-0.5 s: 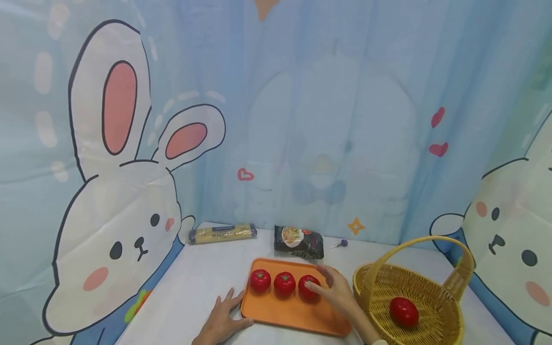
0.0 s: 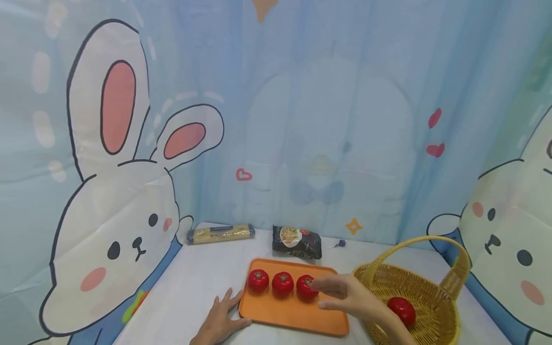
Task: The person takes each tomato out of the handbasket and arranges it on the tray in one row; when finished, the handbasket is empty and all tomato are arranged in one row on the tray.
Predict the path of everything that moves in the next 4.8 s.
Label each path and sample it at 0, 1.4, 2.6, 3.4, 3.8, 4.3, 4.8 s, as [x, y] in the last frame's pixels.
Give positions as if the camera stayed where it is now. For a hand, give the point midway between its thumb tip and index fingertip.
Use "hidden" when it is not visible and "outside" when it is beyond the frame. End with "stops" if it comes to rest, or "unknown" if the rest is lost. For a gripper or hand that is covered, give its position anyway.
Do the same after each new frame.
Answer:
red tomato: [401, 311] [401, 311] [394, 309] [384, 299] [388, 293] [390, 293] [393, 290]
right hand: [329, 287] [400, 282] [399, 297] [394, 290] [392, 284] [393, 282] [398, 279]

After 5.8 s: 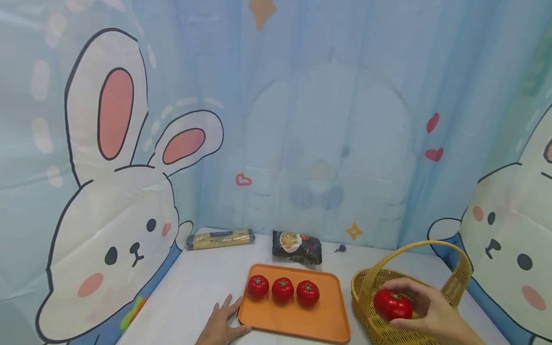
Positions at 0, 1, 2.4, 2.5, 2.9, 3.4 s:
red tomato: [393, 306] [349, 303] [332, 294] stops
right hand: [397, 294] [354, 293] [341, 285] [340, 285] [342, 286] [345, 286]

